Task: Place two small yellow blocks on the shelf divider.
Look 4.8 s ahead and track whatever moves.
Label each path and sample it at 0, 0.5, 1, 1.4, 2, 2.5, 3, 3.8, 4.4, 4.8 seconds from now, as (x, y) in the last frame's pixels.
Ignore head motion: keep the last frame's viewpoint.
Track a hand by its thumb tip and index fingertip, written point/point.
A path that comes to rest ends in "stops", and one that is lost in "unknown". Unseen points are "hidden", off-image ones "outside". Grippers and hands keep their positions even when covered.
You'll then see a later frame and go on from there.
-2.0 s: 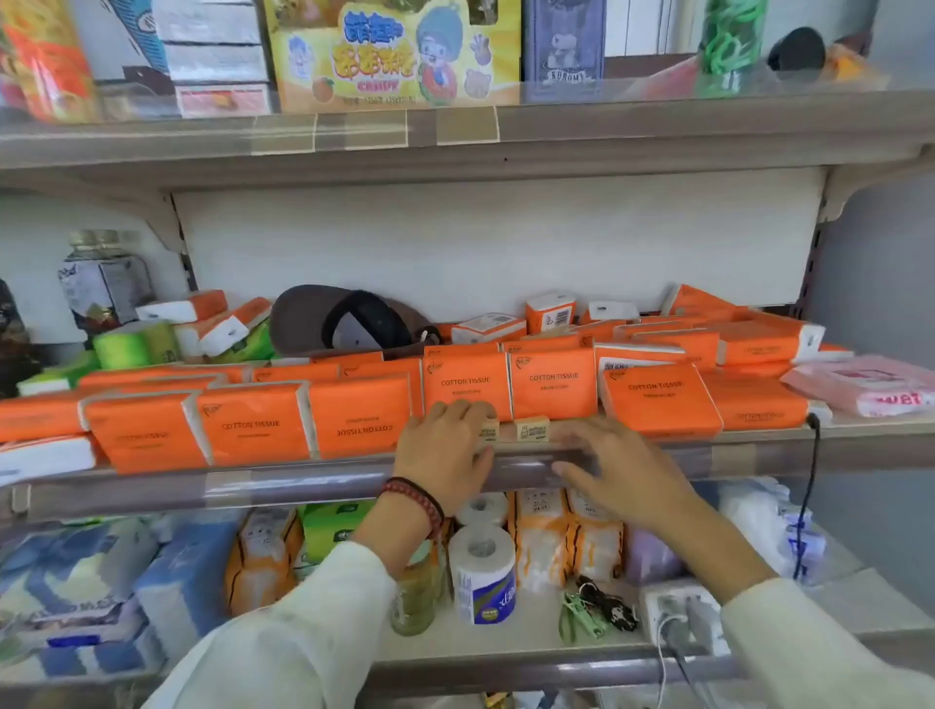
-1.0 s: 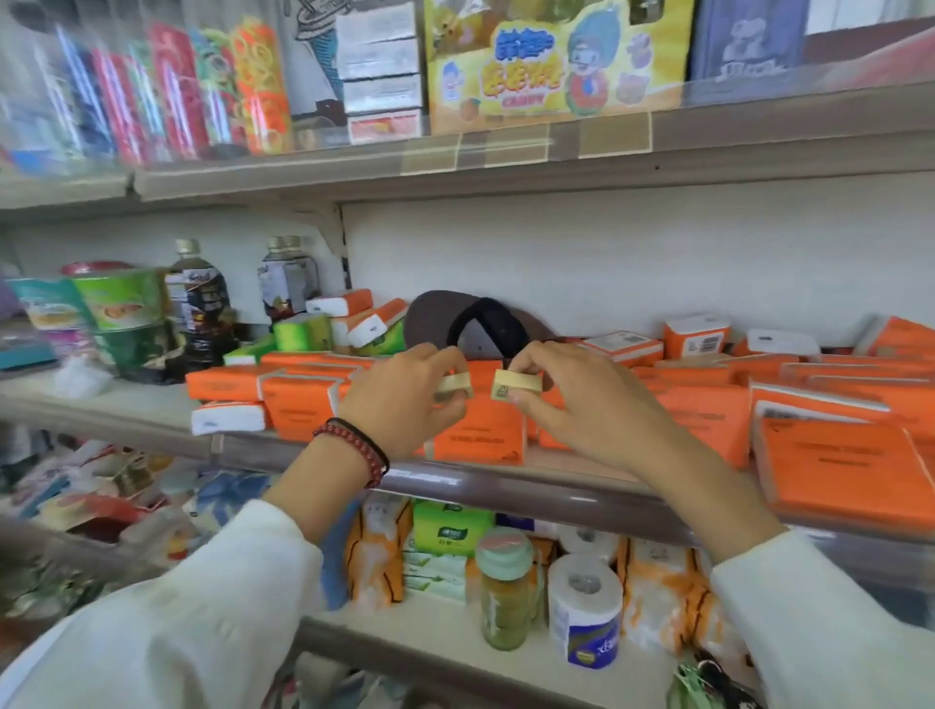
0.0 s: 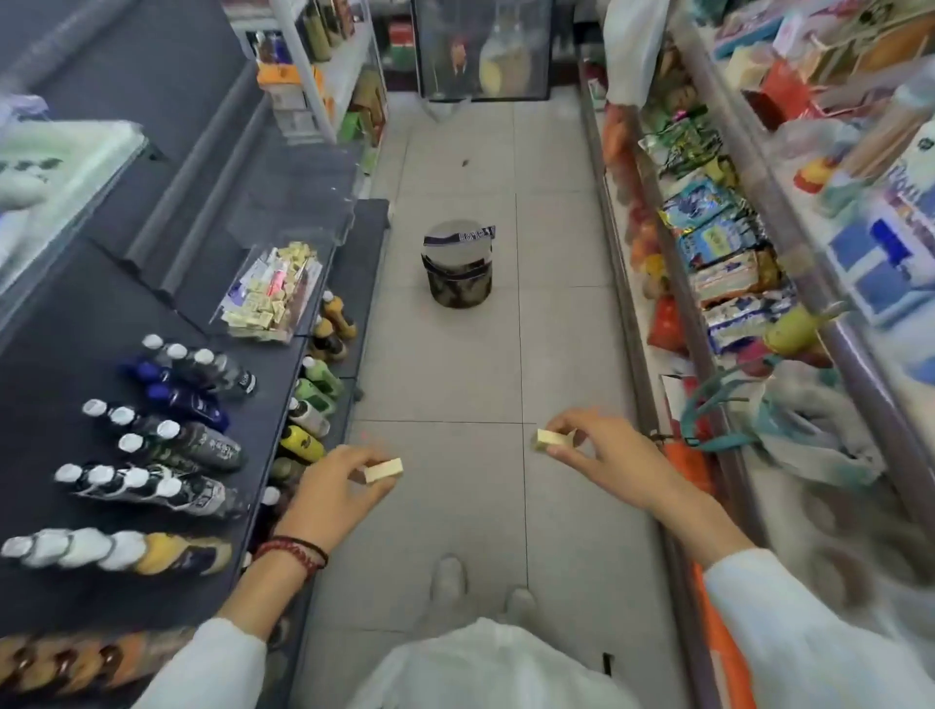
small yellow eraser block: (383, 471) (394, 381) (427, 276) (424, 198) (437, 113) (426, 96) (364, 104) (329, 114) (293, 176) (309, 177)
small yellow eraser block: (554, 439) (513, 380) (504, 288) (512, 200) (508, 114) (478, 86) (403, 85) (347, 92) (309, 160) (318, 167)
left hand: (389, 489)/(393, 468) (400, 386)/(400, 379) (433, 277)/(433, 275) (430, 197)/(430, 195) (442, 110)/(442, 109) (432, 91)/(429, 95) (367, 98)/(364, 100) (331, 109)/(325, 110) (295, 173)/(291, 171) (307, 174)/(306, 171)
right hand: (545, 452)/(545, 444) (507, 388)/(508, 380) (496, 292)/(502, 295) (507, 203)/(509, 203) (504, 118)/(505, 117) (478, 84)/(476, 88) (403, 84)/(399, 88) (348, 90)/(344, 94) (311, 159)/(307, 159) (317, 164)/(314, 165)

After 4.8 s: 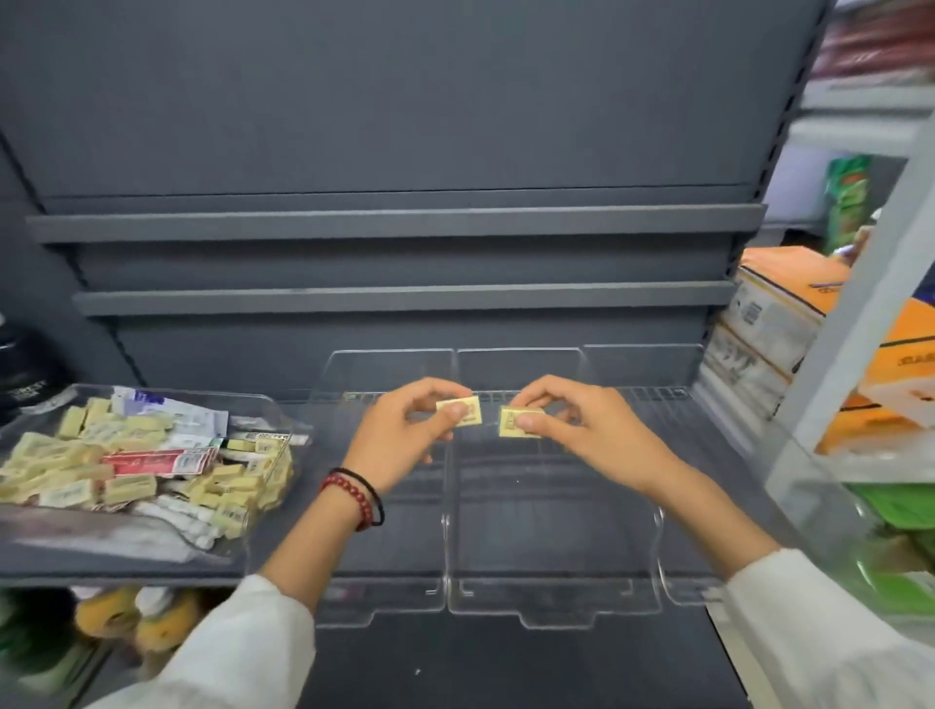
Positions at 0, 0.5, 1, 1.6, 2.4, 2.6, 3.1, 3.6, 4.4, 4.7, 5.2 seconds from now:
small yellow eraser block: (459, 411) (511, 387) (525, 300) (518, 306) (644, 366) (651, 381) (714, 348) (670, 361) (610, 366) stops
small yellow eraser block: (520, 422) (539, 393) (539, 318) (511, 337) (601, 374) (606, 387) (654, 362) (643, 375) (602, 383) stops
left hand: (461, 401)/(469, 393) (537, 416)/(523, 377) (531, 315)/(536, 300) (507, 323)/(506, 318) (620, 389)/(607, 351) (615, 400)/(606, 366) (624, 376)/(604, 343) (567, 386)/(558, 374) (524, 381)/(518, 376) (513, 366)/(506, 363) (513, 359)/(507, 358)
right hand: (517, 415)/(513, 408) (541, 386)/(532, 380) (539, 319)/(531, 304) (518, 327)/(508, 320) (618, 390)/(616, 350) (615, 407)/(614, 365) (667, 371)/(663, 338) (653, 380)/(658, 368) (611, 381)/(612, 363) stops

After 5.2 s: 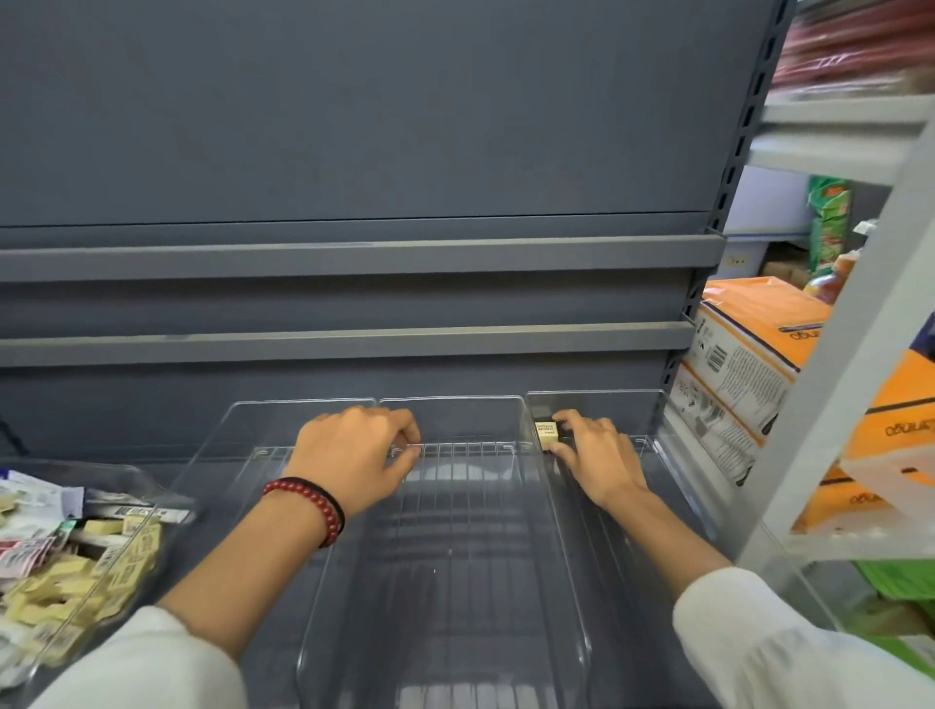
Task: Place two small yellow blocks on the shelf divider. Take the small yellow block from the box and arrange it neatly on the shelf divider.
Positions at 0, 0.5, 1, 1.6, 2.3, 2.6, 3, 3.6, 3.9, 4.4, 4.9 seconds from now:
left hand: (421, 434)/(418, 430) (366, 459)/(367, 454) (65, 498)/(75, 469) outside outside outside (3, 537)/outside (12, 538)/outside (20, 534)/outside (29, 535)/(40, 486) (38, 534)/(48, 489)
right hand: (551, 440)/(557, 415) (470, 401)/(477, 389) (161, 476)/(174, 443) (9, 489)/(28, 461) (39, 535)/(66, 510) (41, 535)/(59, 509) (48, 535)/(55, 506) (44, 541)/(52, 511) (45, 542)/(51, 511) (44, 549)/(49, 516) (50, 547)/(58, 511)

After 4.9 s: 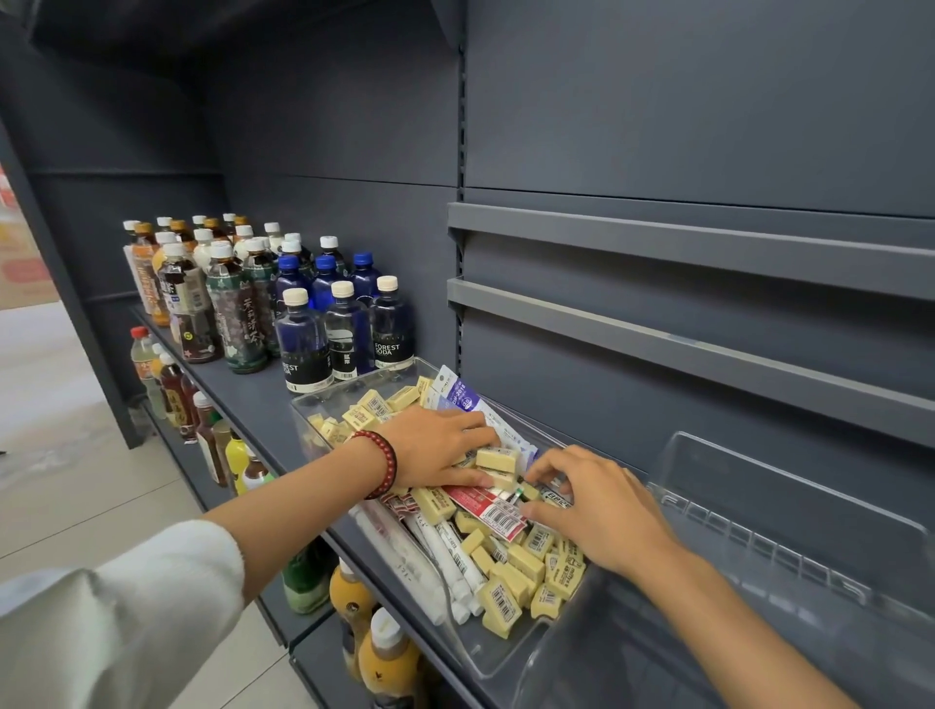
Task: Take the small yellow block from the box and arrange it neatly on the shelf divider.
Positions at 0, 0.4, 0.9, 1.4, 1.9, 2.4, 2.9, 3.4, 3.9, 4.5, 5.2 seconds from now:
small yellow eraser block: (497, 460) (517, 416) hidden hidden outside outside outside outside outside stops
small yellow eraser block: hidden (522, 435) outside outside outside outside outside outside outside outside outside
left hand: (497, 477)/(502, 437) (524, 441)/(521, 387) unknown
right hand: (515, 502)/(522, 467) (579, 443)/(586, 405) unknown

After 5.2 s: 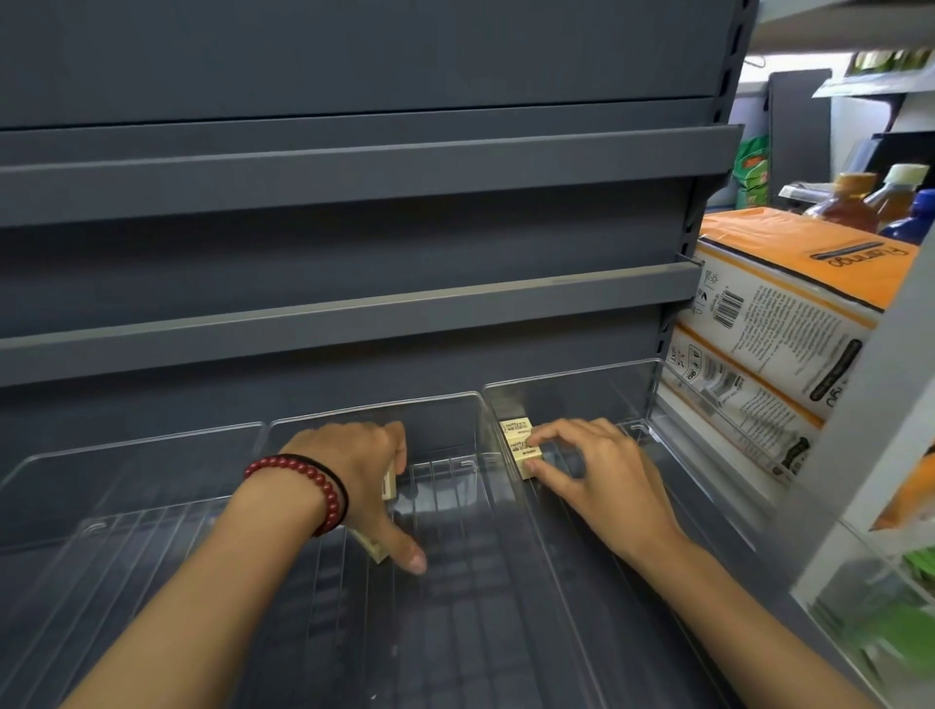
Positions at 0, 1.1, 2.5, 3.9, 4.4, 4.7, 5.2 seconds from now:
small yellow eraser block: (371, 544) (522, 391) (550, 436) (551, 444) (551, 444) (551, 444) hidden
small yellow eraser block: (390, 481) (493, 393) (467, 397) (570, 419) (551, 426) (559, 426) (559, 426)
small yellow eraser block: hidden (466, 414) (437, 412) (443, 423) (461, 391) (468, 393) (501, 423)
left hand: (427, 565)/(403, 470) (535, 404)/(495, 392) (497, 399)/(471, 385) (467, 391)/(451, 414) (468, 400)/(454, 379) (491, 396)/(464, 374) (504, 431)/(495, 405)
right hand: (525, 464)/(527, 442) (518, 417)/(508, 375) (551, 441)/(562, 426) (578, 433)/(581, 400) (570, 438)/(565, 419) (549, 421)/(550, 387) (515, 434)/(497, 401)

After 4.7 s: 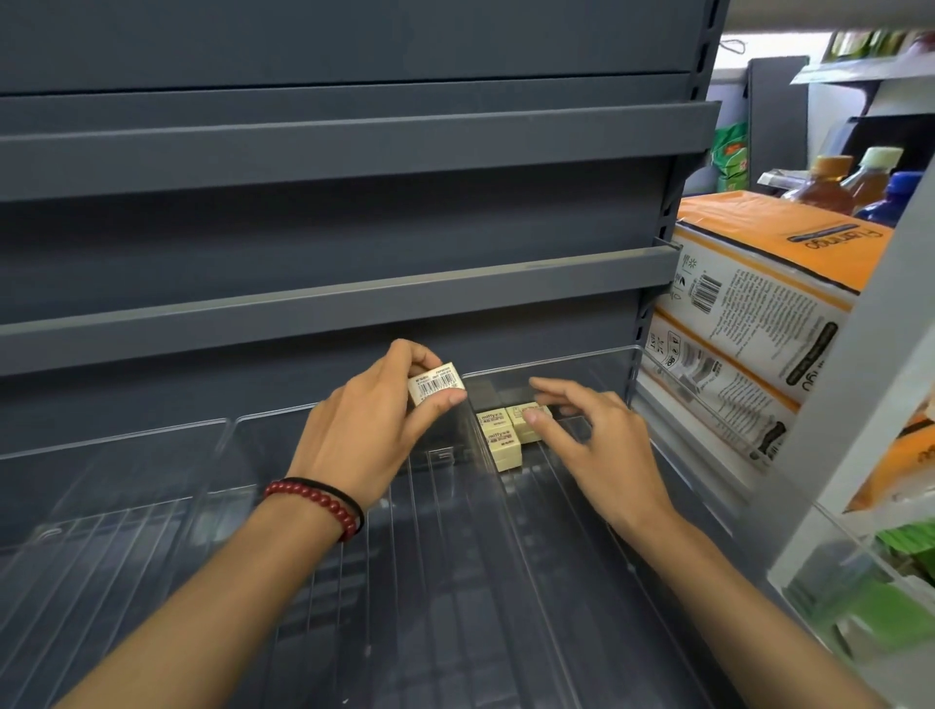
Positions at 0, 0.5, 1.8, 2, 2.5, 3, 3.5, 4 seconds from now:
small yellow eraser block: (435, 384) (470, 415) (538, 445) stops
small yellow eraser block: hidden hidden (413, 387) (411, 381) (438, 384) (460, 403) (480, 399) (539, 410)
left hand: (464, 387)/(438, 364) (478, 423)/(469, 396) (433, 405)/(428, 366) (444, 398)/(418, 363) (470, 414)/(468, 357) (499, 433)/(480, 359) (482, 417)/(472, 370) (449, 402)/(437, 392)
right hand: (527, 411)/(528, 376) (489, 425)/(472, 392) (549, 452)/(539, 425) (543, 453)/(539, 429) (513, 408)/(513, 366) (494, 417)/(479, 380) (513, 407)/(495, 376) (556, 408)/(550, 392)

